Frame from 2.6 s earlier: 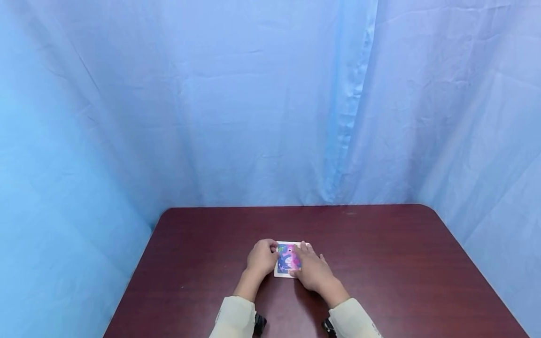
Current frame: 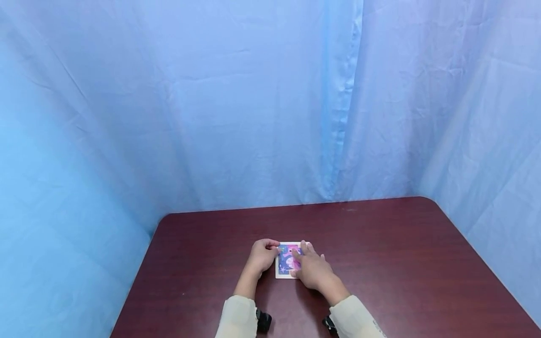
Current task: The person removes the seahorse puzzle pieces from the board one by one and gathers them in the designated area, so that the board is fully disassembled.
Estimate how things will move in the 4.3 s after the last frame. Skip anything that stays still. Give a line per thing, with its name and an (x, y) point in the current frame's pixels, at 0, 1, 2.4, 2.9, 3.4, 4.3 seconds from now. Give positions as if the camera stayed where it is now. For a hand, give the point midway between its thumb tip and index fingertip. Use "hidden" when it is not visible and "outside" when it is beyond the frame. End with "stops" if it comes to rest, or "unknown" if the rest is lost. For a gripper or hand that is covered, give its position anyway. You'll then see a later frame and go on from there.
blue-green corner puzzle piece: (283, 250) (283, 248) (255, 250) (239, 254) stops
left hand: (284, 246) (285, 247) (258, 245) (241, 249) (238, 249) (270, 247)

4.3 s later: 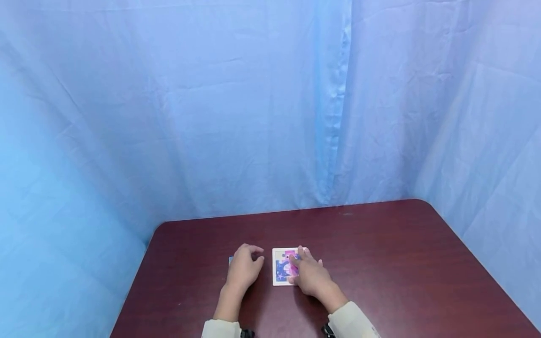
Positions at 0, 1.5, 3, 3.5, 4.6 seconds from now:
left hand: (267, 253) (282, 263) stops

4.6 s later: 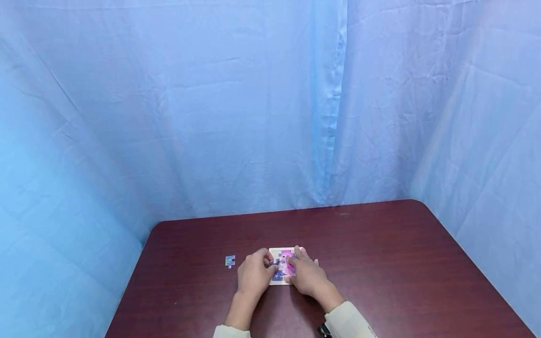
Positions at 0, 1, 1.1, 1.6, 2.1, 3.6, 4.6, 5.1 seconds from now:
blue and pale pink edge puzzle piece: (276, 263) (255, 270) (252, 273) (234, 277) (231, 274) stops
left hand: (279, 263) (257, 268) (255, 269) (236, 274) (233, 270) (280, 270) stops

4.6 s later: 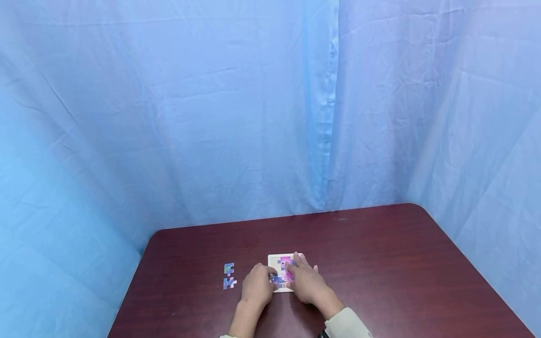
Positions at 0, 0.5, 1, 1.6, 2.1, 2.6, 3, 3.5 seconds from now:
blue-purple corner puzzle piece: (277, 280) (277, 279) (278, 278) (278, 281) (277, 284) (263, 292) (247, 300) (231, 309)
left hand: (281, 277) (280, 277) (280, 276) (280, 276) (280, 279) (268, 284) (252, 291) (235, 300)

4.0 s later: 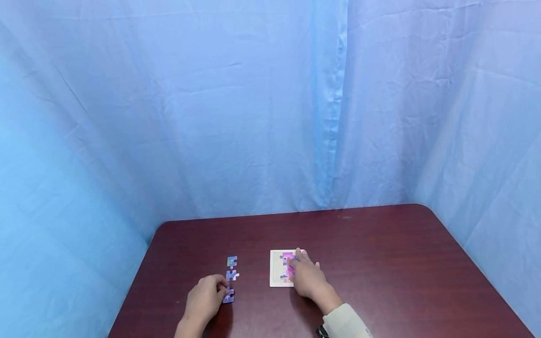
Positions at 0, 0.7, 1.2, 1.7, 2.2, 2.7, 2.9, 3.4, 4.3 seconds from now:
left hand: (233, 287) (235, 281) (244, 279) (263, 278) (277, 270) (283, 260) (283, 259) (286, 261) (286, 252)

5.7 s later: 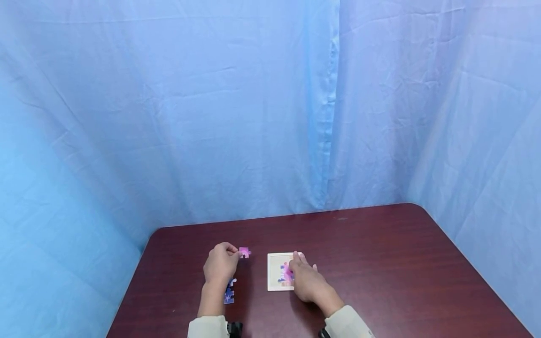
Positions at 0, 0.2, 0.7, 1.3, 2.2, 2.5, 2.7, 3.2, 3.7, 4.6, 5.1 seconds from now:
pink seahorse head puzzle piece: (244, 252) (239, 257) (240, 265) stops
left hand: (242, 252) (237, 256) (238, 264) (244, 264) (288, 268) (288, 269) (288, 267) (288, 267) (288, 266) (284, 263) (280, 262)

